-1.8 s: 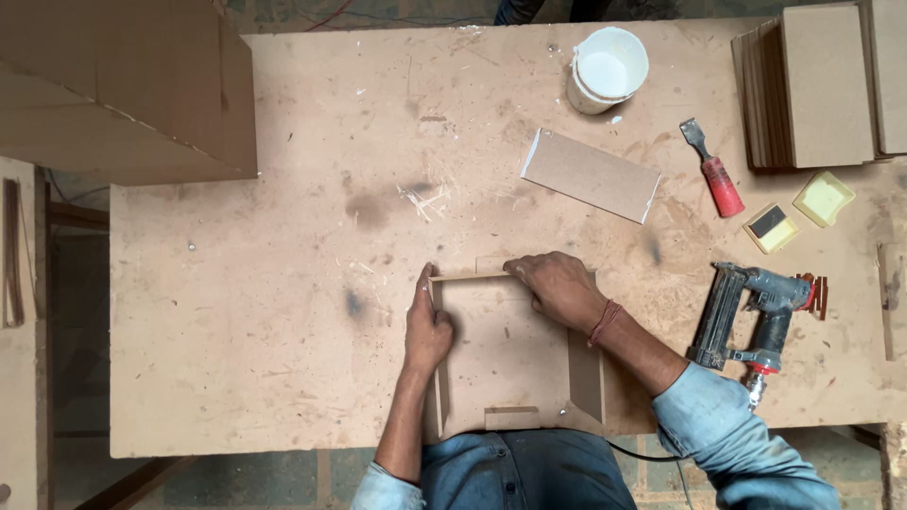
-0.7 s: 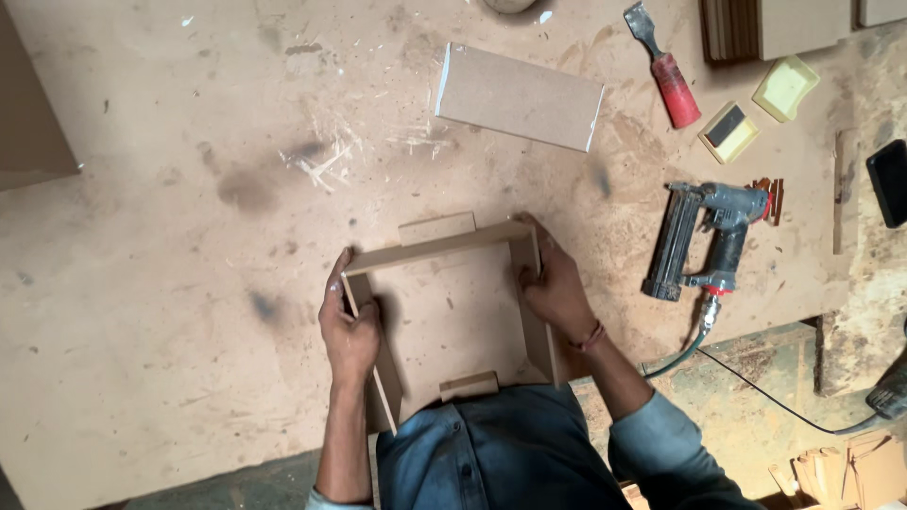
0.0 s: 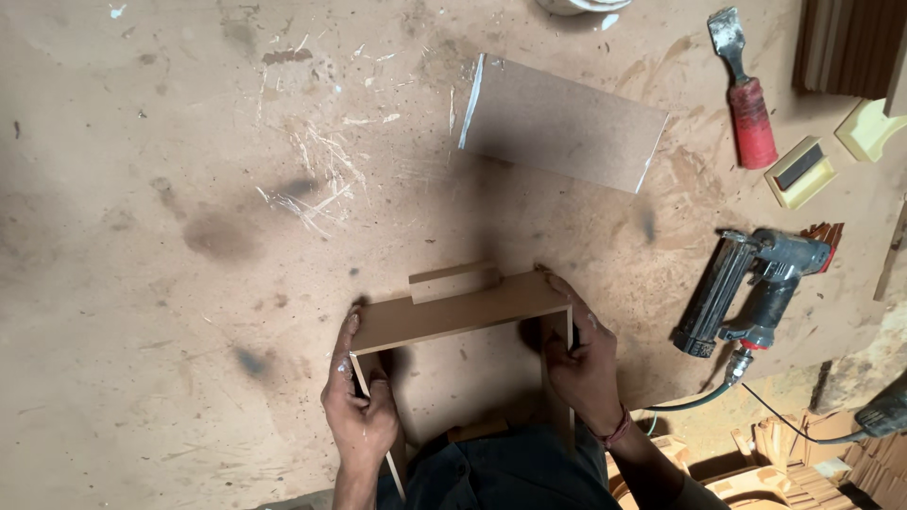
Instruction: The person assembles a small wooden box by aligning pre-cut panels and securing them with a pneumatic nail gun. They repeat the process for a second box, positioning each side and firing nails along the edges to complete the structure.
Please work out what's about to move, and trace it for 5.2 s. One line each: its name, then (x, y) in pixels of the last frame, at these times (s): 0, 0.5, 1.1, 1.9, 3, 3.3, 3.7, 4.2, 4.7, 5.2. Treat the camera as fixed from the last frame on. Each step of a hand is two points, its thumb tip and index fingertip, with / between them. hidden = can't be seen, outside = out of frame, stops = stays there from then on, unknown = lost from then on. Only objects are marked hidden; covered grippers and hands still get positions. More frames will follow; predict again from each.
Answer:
wooden panel with glued ends: (563, 123) (563, 123) (563, 123) (560, 120) (536, 498) (481, 466) (490, 456) (478, 430) (484, 433) (495, 450)
left hand: (373, 392)/(354, 313) (362, 387)/(352, 316) (371, 376)/(352, 314) (375, 372)/(291, 342) outside/(402, 482) outside/(435, 497) outside/(404, 485) outside/(393, 487) (395, 491)/(396, 480) outside/(478, 500)
right hand: (562, 341)/(551, 277) (566, 338)/(547, 282) (561, 341)/(548, 284) (562, 195)/(619, 92) outside (493, 496)/(512, 472) (498, 480)/(519, 460) (480, 447)/(495, 452) (482, 449)/(502, 453) (569, 459)/(573, 441)

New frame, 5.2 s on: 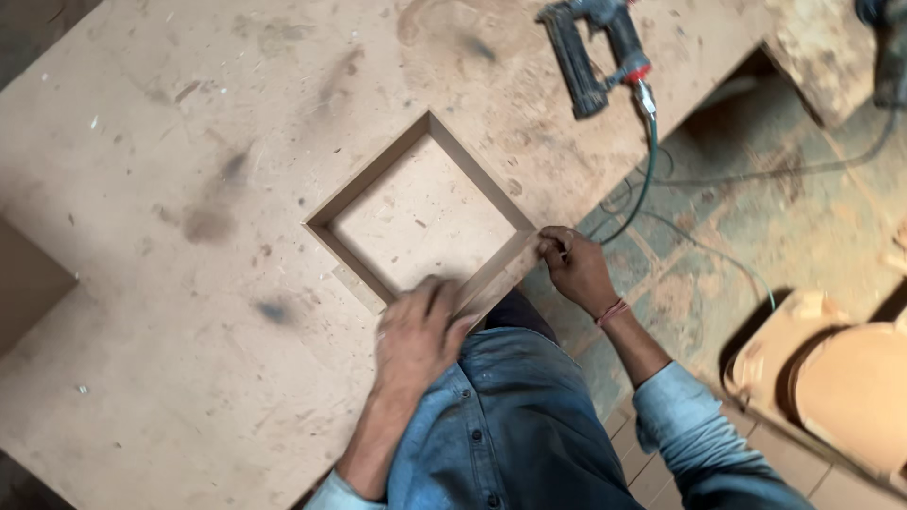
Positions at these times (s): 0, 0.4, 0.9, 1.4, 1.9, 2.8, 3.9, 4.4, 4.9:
wooden panel with glued ends: (489, 279) (476, 290) stops
gray and red pneumatic nail gun: (595, 50) (595, 50) (595, 50) (595, 50) (599, 36) (594, 213) (611, 211) (614, 213) (631, 193)
left hand: (472, 320)/(453, 278) (548, 242)/(515, 199) (542, 227)/(526, 194) stops
right hand: (547, 244)/(543, 232) (546, 228)/(541, 222) (547, 225)/(540, 221) (547, 220)/(536, 219) (608, 41)/(616, 23) (607, 215)/(593, 213) (633, 217)/(614, 212) (636, 218)/(614, 213) (660, 185)/(630, 189)

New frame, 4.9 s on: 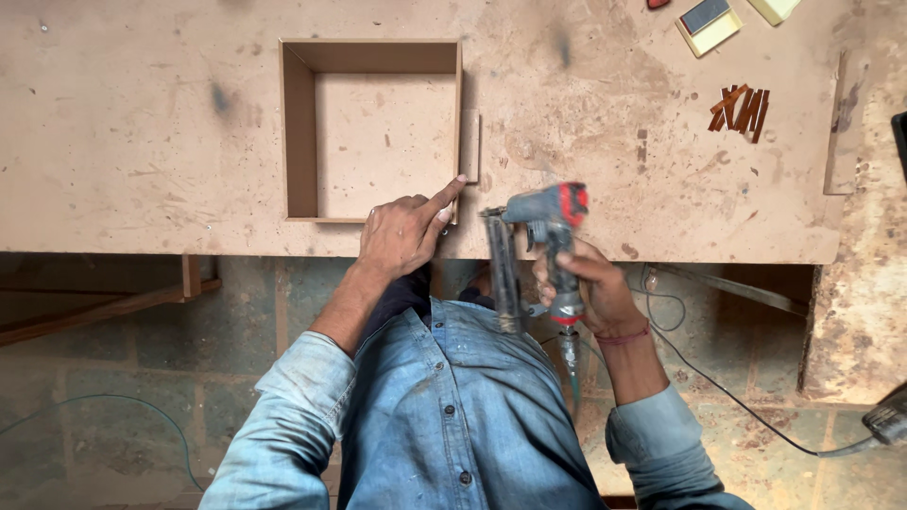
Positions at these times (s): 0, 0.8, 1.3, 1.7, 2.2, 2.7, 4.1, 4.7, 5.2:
open wooden box frame: (371, 132) (376, 133) (376, 133) (376, 133) (376, 133) (376, 133) (370, 115) (377, 81) (376, 87)
wooden panel with glued ends: (363, 221) (372, 220) (372, 220) (372, 220) (372, 220) (372, 220) (369, 153) (385, 107) (385, 112)
gray and red pneumatic nail gun: (536, 249) (479, 272) (476, 273) (476, 275) (473, 280) (475, 281) (544, 70) (523, 39) (519, 43)
left hand: (445, 215)/(459, 176) (460, 278)/(448, 269) (456, 277)/(445, 261) (454, 284)/(441, 262) (451, 289)/(434, 261) (443, 296)/(421, 261) (461, 61)/(426, 45) (460, 56)/(448, 57) (461, 60)/(449, 61)
right hand: (558, 261)/(539, 246) (481, 327)/(483, 272) (480, 326)/(482, 273) (479, 332)/(482, 277) (474, 339)/(482, 282) (476, 344)/(486, 284) (554, 106)/(549, 104) (526, 101)/(526, 94) (521, 105)/(524, 96)

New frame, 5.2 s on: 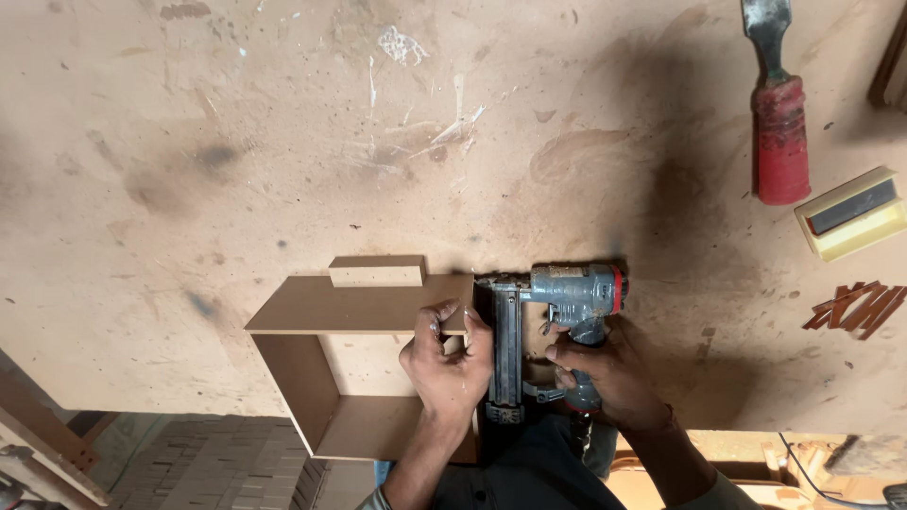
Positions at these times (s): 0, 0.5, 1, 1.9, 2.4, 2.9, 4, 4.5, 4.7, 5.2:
open wooden box frame: (371, 368) (371, 368) (372, 376) (369, 380) (382, 370) (387, 365) (385, 368) (368, 388) (368, 388) (349, 372)
wooden panel with glued ends: (388, 428) (388, 431) (386, 439) (376, 449) (372, 439) (378, 433) (376, 439) (356, 468) (349, 465) (318, 438)
gray and red pneumatic nail gun: (547, 330) (551, 336) (552, 357) (585, 286) (527, 211) (525, 214) (540, 219) (551, 301) (559, 299) (512, 217)
left hand: (470, 312)/(455, 303) (473, 319)/(443, 300) (473, 338)/(438, 311) (483, 348)/(393, 322) (495, 351)/(404, 323) (501, 351)/(410, 321) (494, 353)/(404, 322) (273, 360)/(240, 315) (283, 335)/(254, 302) (259, 322)/(257, 290)
right hand: (551, 352)/(554, 333) (555, 360)/(557, 336) (558, 382)/(565, 368) (608, 311)/(594, 273) (546, 219)/(537, 214) (549, 226)/(536, 217) (567, 234)/(545, 194) (555, 330)/(569, 306) (564, 324)/(582, 306) (522, 249)/(550, 252)

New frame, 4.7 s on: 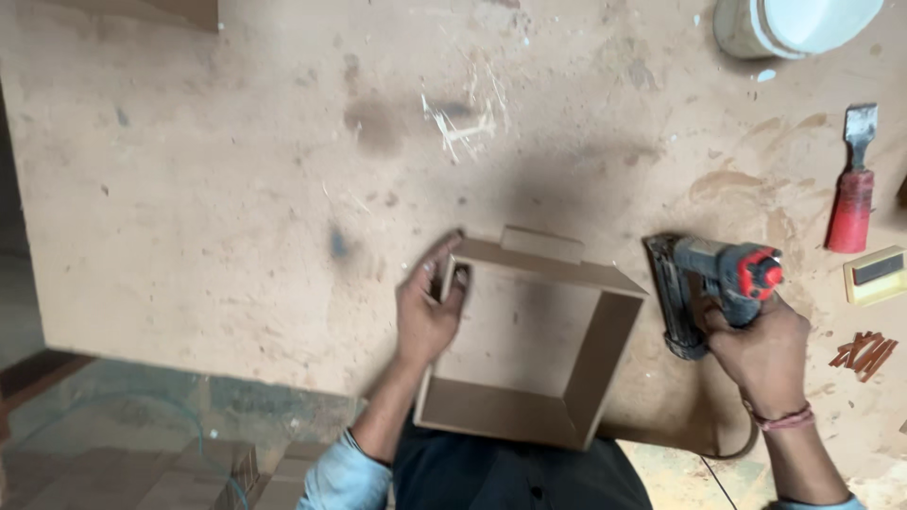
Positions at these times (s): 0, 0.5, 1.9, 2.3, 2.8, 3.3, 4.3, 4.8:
open wooden box frame: (524, 343) (542, 341) (547, 330) (545, 331) (534, 321) (528, 337) (520, 333) (520, 333)
gray and red pneumatic nail gun: (709, 289) (688, 217) (524, 190) (525, 189) (537, 202) (507, 173) (381, 266) (375, 273)
left hand: (463, 275)/(459, 234) (458, 253)/(452, 228) (454, 246)/(421, 226) (458, 245)/(416, 222) (415, 254)/(399, 217) (405, 252)/(400, 213) (334, 221)/(346, 201) (332, 221)/(338, 209)
right hand: (714, 308)/(728, 297) (702, 238)/(723, 244) (542, 202)/(534, 192) (547, 208)/(532, 196) (564, 212)/(548, 200) (534, 192)/(506, 161) (316, 304)/(395, 272) (307, 316)/(393, 282)

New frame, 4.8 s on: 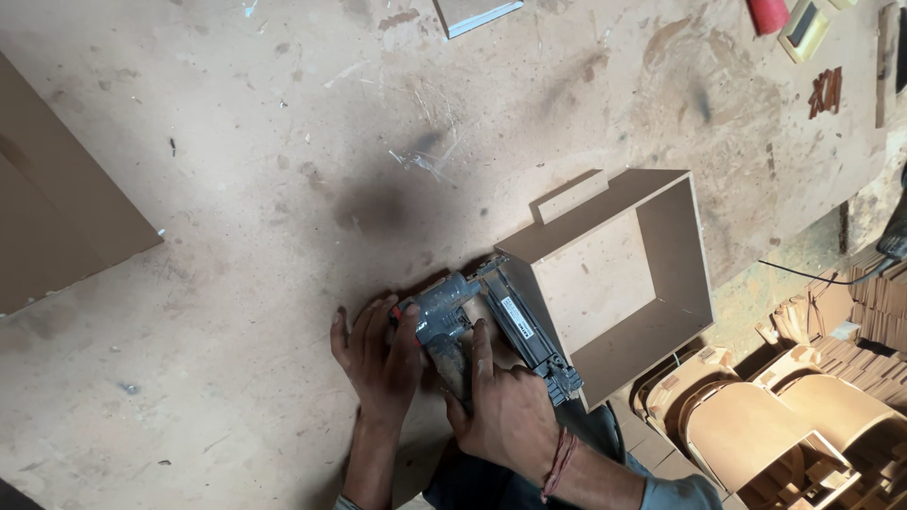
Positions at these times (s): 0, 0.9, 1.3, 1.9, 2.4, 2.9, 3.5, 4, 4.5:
gray and red pneumatic nail gun: (479, 331) (494, 347) (504, 359) (646, 447) (741, 434) (709, 467) outside (568, 462) (554, 443)
left hand: (406, 320)/(411, 307) (421, 334)/(422, 327) (410, 358)/(410, 339) (567, 418)/(576, 365) (552, 395)/(565, 348) (556, 369)/(606, 362) (572, 403)/(626, 397) (581, 409)/(627, 398) (579, 404)/(623, 395)
right hand: (455, 412)/(493, 325) (467, 429)/(504, 335) (481, 447)/(517, 346) outside/(687, 426) (742, 490)/(754, 428) outside/(730, 456) outside (570, 475)/(566, 458) (552, 459)/(548, 439)

